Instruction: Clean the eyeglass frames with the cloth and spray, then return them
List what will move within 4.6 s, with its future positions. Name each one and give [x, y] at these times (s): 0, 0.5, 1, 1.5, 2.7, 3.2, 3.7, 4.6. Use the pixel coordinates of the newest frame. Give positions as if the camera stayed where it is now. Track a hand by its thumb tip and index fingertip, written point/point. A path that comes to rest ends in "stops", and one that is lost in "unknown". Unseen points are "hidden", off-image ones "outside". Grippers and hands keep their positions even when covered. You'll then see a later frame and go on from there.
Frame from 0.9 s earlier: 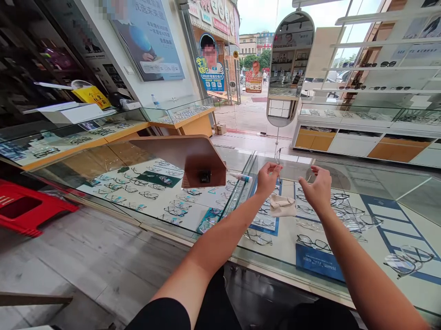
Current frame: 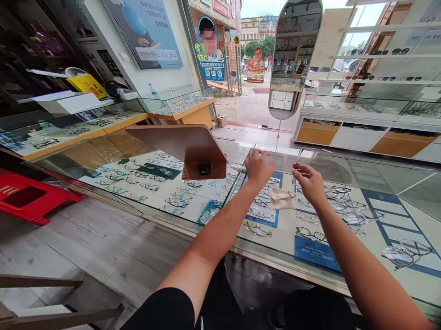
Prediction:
small spray bottle: [240, 169] [237, 164] [255, 153] [272, 159] [282, 168] [288, 172] [279, 167] [254, 154]
left hand: [271, 161]/[270, 156] [254, 171]/[249, 159] [260, 154]/[255, 144] [278, 157]/[269, 155] [282, 158]/[281, 168] [291, 165]/[286, 175] [285, 159]/[280, 169] [258, 155]/[252, 148]
right hand: [292, 170]/[292, 167] [292, 170]/[291, 167] [293, 170]/[292, 166] [296, 167]/[295, 164] [288, 171]/[282, 176] [299, 163]/[292, 165] stops

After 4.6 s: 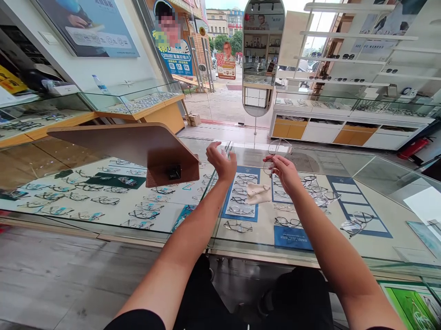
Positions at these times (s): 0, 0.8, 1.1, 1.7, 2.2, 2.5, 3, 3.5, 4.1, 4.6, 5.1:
beige cleaning cloth: [258, 193] [260, 196] [258, 195] [263, 169] [265, 170] [265, 179] stops
left hand: [232, 154]/[225, 147] [263, 197]/[265, 189] [264, 185]/[260, 186] [260, 157]/[252, 162] [262, 158]/[261, 162] [267, 164]/[261, 165] [269, 165]/[263, 168] [268, 162]/[260, 167] [268, 164]/[266, 171] stops

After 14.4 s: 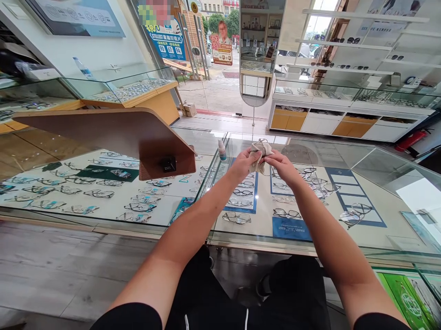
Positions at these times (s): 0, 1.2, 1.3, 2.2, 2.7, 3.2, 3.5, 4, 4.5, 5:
beige cleaning cloth: [260, 157] [251, 161] [251, 161] [249, 170] [249, 169] [247, 171] [250, 170] [250, 157] [253, 159] [245, 155]
left hand: [262, 151]/[262, 152] [263, 153]/[260, 144] [263, 153]/[260, 145] [263, 155]/[260, 148] [262, 153]/[258, 147] [263, 155]/[259, 153] [264, 150]/[263, 148] [254, 150]/[255, 152] [269, 165]/[262, 146] [260, 153]/[252, 138]
right hand: [262, 158]/[259, 164] [271, 156]/[268, 164] [271, 156]/[268, 163] [270, 156]/[265, 163] [269, 156]/[264, 163] [274, 151]/[268, 159] [272, 153]/[267, 161] [276, 156]/[273, 164] [276, 155]/[273, 165] [284, 145]/[271, 153]

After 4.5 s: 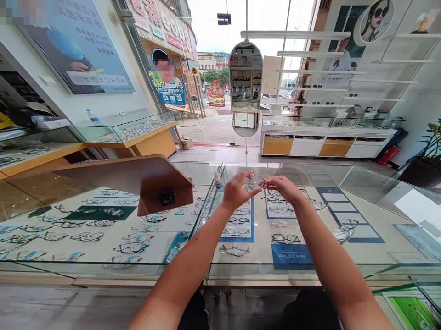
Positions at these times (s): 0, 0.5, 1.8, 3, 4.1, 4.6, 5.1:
thin metal-framed eyeglasses: [259, 183] [257, 178] hidden hidden [274, 154] [269, 156] [258, 171]
beige cleaning cloth: [247, 186] [239, 183] [158, 164] [203, 172] [242, 187] [239, 177] [237, 186]
left hand: [261, 189]/[253, 173] [253, 180]/[244, 168] unknown
right hand: [266, 181]/[265, 189] [271, 172]/[262, 179] unknown

